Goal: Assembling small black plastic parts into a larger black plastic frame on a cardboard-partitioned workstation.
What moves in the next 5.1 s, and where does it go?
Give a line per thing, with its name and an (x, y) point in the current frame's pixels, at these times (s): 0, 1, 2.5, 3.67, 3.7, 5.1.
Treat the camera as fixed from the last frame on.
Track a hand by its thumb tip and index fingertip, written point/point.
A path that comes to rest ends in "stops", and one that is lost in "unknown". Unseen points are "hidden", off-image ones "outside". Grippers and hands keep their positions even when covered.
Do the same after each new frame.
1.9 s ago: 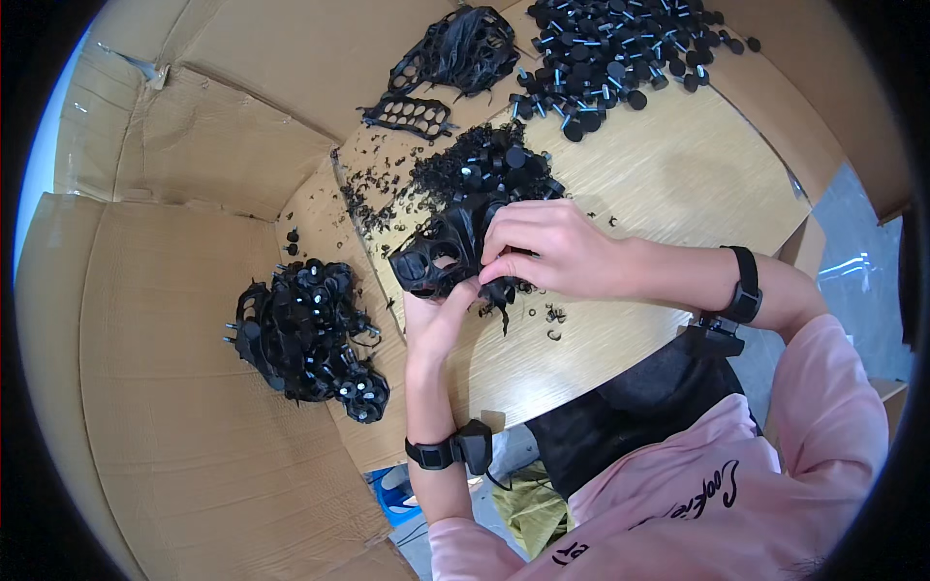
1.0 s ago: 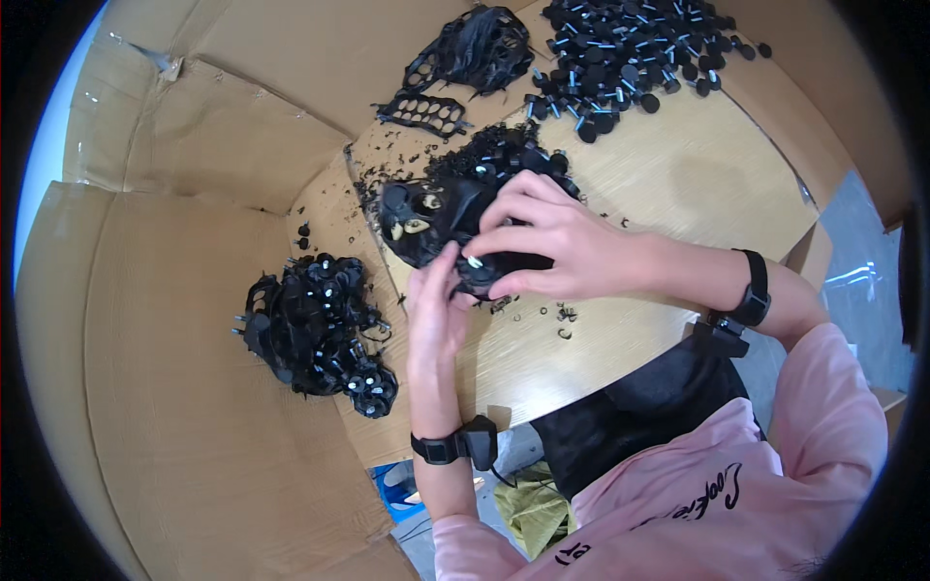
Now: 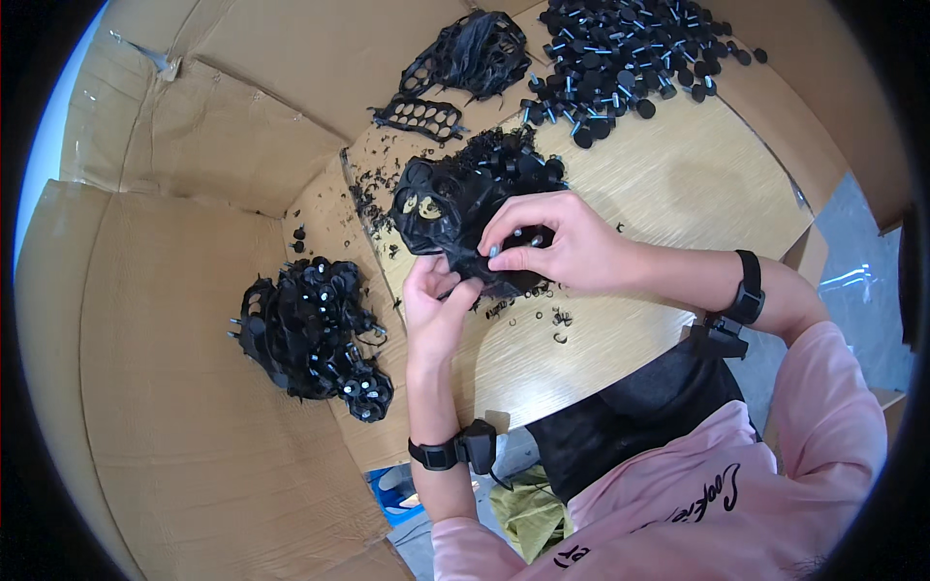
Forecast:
large black perforated rubber sheet: (456, 222) (497, 245) (462, 229) (456, 233) (454, 233) (443, 232)
left hand: (478, 277)/(463, 240) (479, 294)/(486, 265) (475, 282)/(451, 246) (473, 270)/(448, 249) (474, 271)/(447, 252) (453, 263)/(440, 250)
right hand: (501, 263)/(493, 251) outside (486, 264)/(479, 250) (490, 253)/(488, 240) (489, 255)/(488, 241) (489, 261)/(482, 247)

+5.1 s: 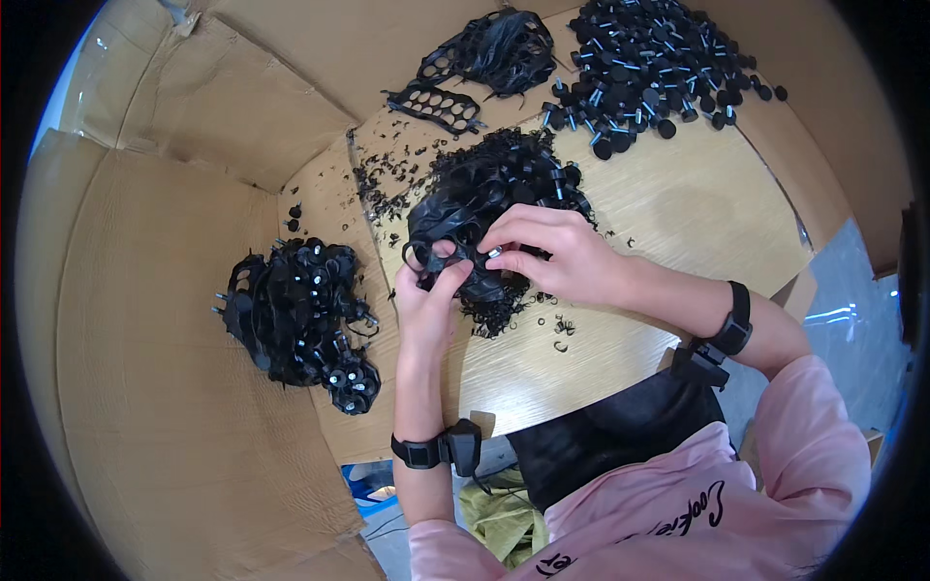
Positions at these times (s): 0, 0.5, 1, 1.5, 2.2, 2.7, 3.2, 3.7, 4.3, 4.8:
large black perforated rubber sheet: (450, 227) (445, 225) (435, 228) (441, 236) (431, 235) (427, 238) (429, 244) (443, 239) stops
black rubber foot with metal stud: hidden hidden (467, 248) (489, 259) (491, 235) hidden hidden hidden hidden hidden
left hand: (458, 260)/(445, 245) (454, 255)/(459, 254) (443, 261)/(424, 234) (473, 272)/(453, 254) (444, 263)/(430, 250) (434, 260)/(424, 241) (433, 256)/(417, 248) (469, 270)/(447, 252) (469, 274)/(449, 252) (473, 272)/(453, 246)
right hand: (499, 262)/(492, 247) (495, 262)/(492, 249) (509, 239)/(504, 214) (504, 261)/(501, 249) (500, 227)/(488, 229) (505, 282)/(498, 249) (501, 248)/(491, 209) (498, 265)/(498, 247) (496, 257)/(495, 249) (497, 254)/(493, 245)

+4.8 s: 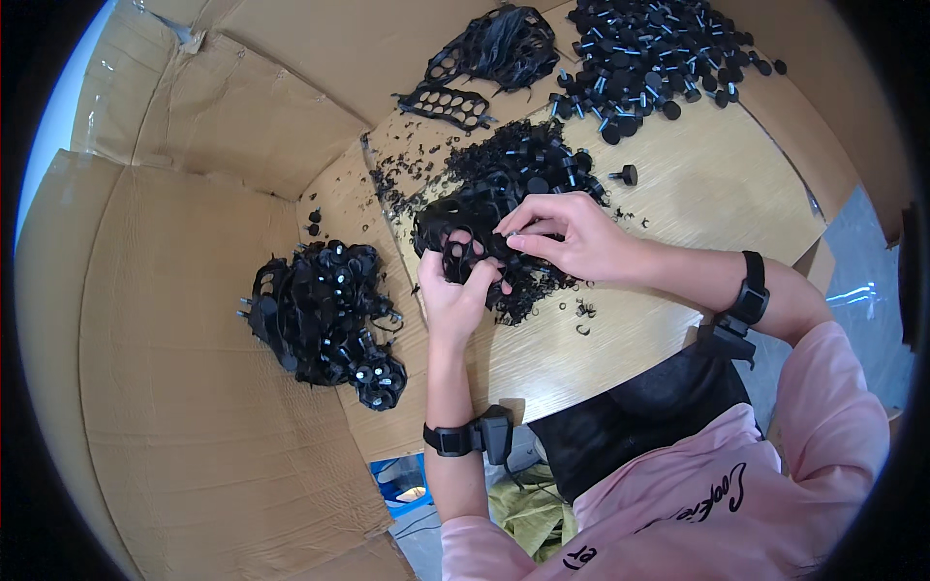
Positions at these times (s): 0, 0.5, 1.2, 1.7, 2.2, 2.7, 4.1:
large black perforated rubber sheet: (456, 232) (463, 236) (461, 234) (462, 250) (460, 242) (460, 237) (472, 248)
black rubber foot with metal stud: hidden (505, 247) (505, 225) hidden hidden hidden hidden
left hand: (492, 262)/(471, 237) (488, 256)/(490, 253) (466, 243)/(470, 240) (458, 252)/(457, 251) (497, 265)/(492, 258) (493, 265)/(489, 263) (511, 251)/(499, 252)
right hand: (514, 241)/(510, 233) (520, 248)/(519, 234) (518, 211)/(511, 213) (521, 239)/(510, 212) (528, 257)/(531, 247) (526, 262)/(525, 253) (525, 236)/(521, 231)

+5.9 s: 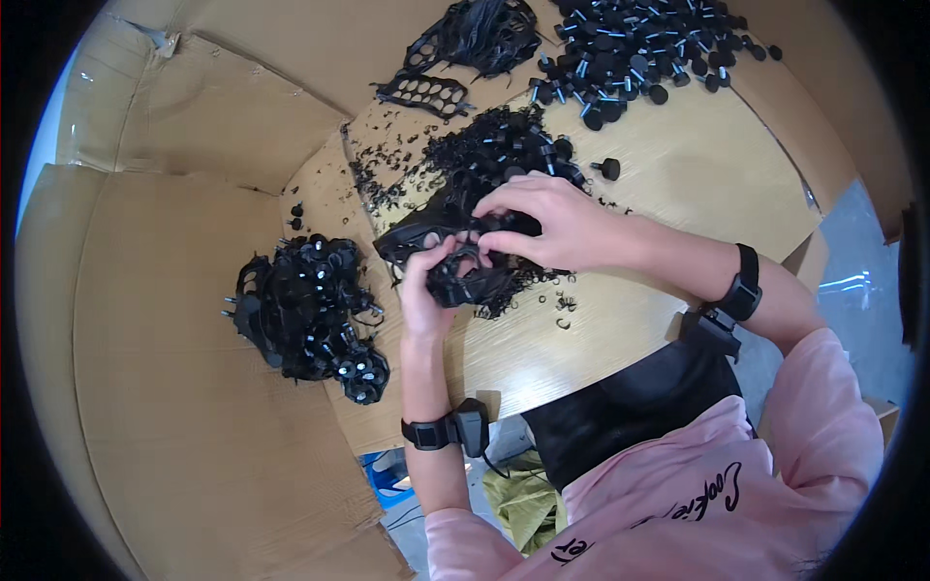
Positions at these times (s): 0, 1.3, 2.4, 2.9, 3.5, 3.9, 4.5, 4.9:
large black perforated rubber sheet: (440, 247) (501, 144) (446, 65) stops
small black perforated rubber sheet: (363, 375) (363, 375) (362, 343) (363, 310) (371, 237) (417, 218) (447, 216) (486, 213)
left hand: (431, 246)/(439, 235) (380, 225)/(432, 235) (354, 354)/(340, 353) (318, 307)/(321, 309) (323, 246)/(327, 245) (355, 242)/(349, 242) (441, 247)/(397, 212) (453, 228)/(458, 218)
right hand: (491, 243)/(487, 215) (496, 109)/(475, 103) (565, 159)/(546, 138) (488, 218)/(475, 199) (427, 246)/(403, 186) (423, 223)/(407, 188) (461, 204)/(397, 201) (475, 228)/(455, 208)

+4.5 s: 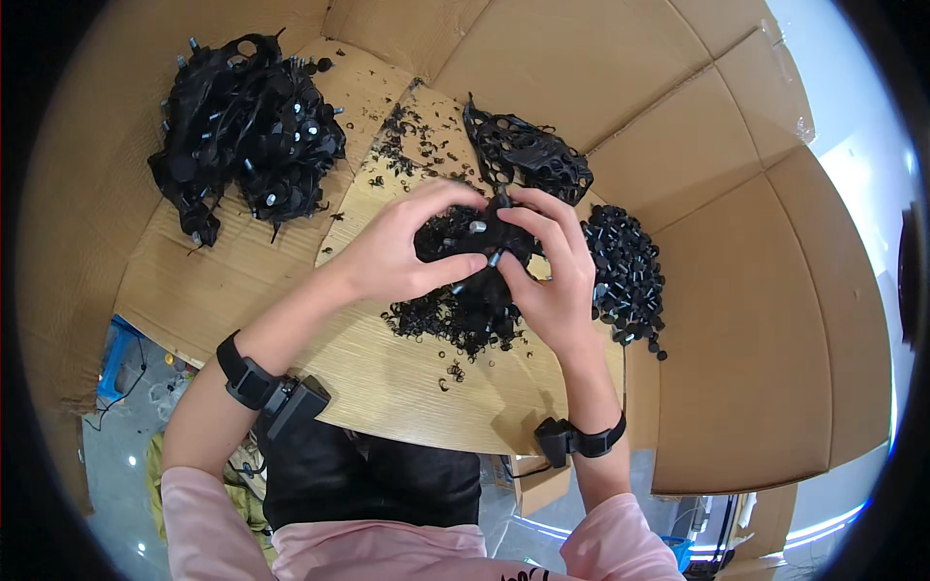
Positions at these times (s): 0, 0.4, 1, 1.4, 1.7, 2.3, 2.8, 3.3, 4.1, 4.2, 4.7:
small black perforated rubber sheet: (480, 244) (481, 269) (439, 304) (427, 296) (421, 298) (419, 314) (413, 310) (419, 320) (430, 305) (430, 306) (446, 304)
black rubber foot with metal stud: hidden (489, 262) (491, 275) (532, 267) hidden hidden hidden hidden hidden hidden hidden
black rubber foot with metal stud: hidden hidden hidden hidden (464, 247) (442, 258) (429, 251) (479, 276) (498, 262) (498, 263) (514, 261)
left hand: (477, 260)/(480, 205) (477, 255)/(471, 251) (460, 283)/(452, 263) (445, 277)/(443, 253) (435, 263)/(447, 256) (442, 290)/(450, 286) (424, 276)/(436, 278) (441, 268)/(453, 280) (441, 254)/(445, 274) (442, 253)/(444, 273) (450, 248)/(451, 268)
right hand: (510, 254)/(511, 209) (481, 271)/(497, 249) (487, 282)/(492, 269) (536, 270)/(530, 261) (488, 296)/(491, 278) (489, 296)/(498, 289) (512, 277)/(514, 274) (485, 292)/(489, 273) (518, 264)/(503, 257) (519, 263)/(504, 256) (537, 264)/(523, 256)

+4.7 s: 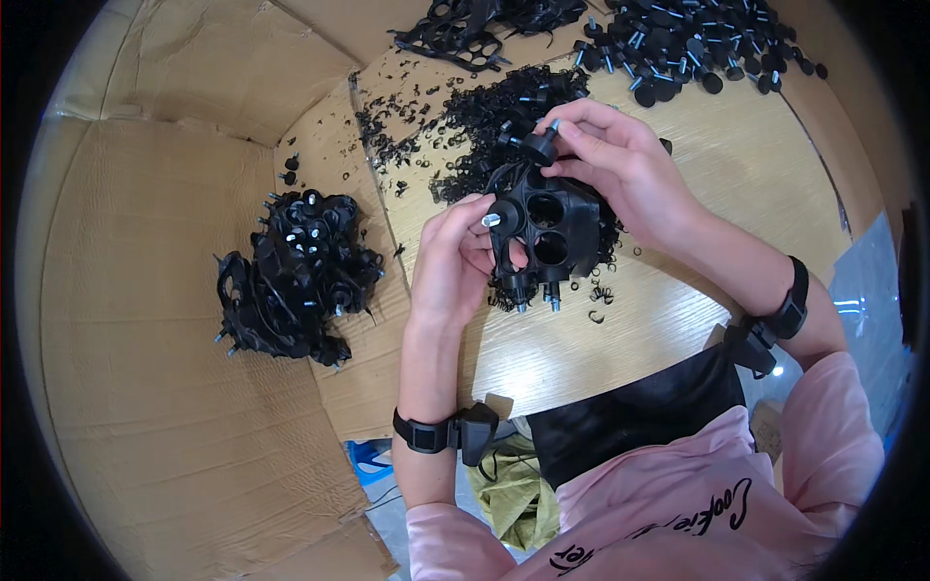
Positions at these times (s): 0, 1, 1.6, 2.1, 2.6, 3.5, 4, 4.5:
small black perforated rubber sheet: (546, 227) (516, 212) (510, 216) (477, 203) (493, 201) (491, 199) (473, 220) (488, 211)
black rubber foot with metal stud: (501, 218) (525, 210) (529, 180) hidden hidden hidden hidden hidden
black rubber foot with metal stud: hidden hidden hidden (516, 198) (523, 207) (526, 215) hidden hidden
left hand: (479, 196)/(504, 205) (502, 231)/(518, 208) (482, 220)/(493, 210) (437, 193)/(445, 181) (495, 230)/(464, 178) (506, 238)/(480, 176) (450, 233)/(439, 183) (464, 224)/(450, 185)
right hand: (567, 123)/(546, 128) (541, 213)/(534, 194) (546, 154)/(531, 154) (551, 221)/(533, 178) (541, 211)/(538, 195) (529, 221)/(525, 210) (551, 156)/(548, 127) (540, 208)/(537, 189)

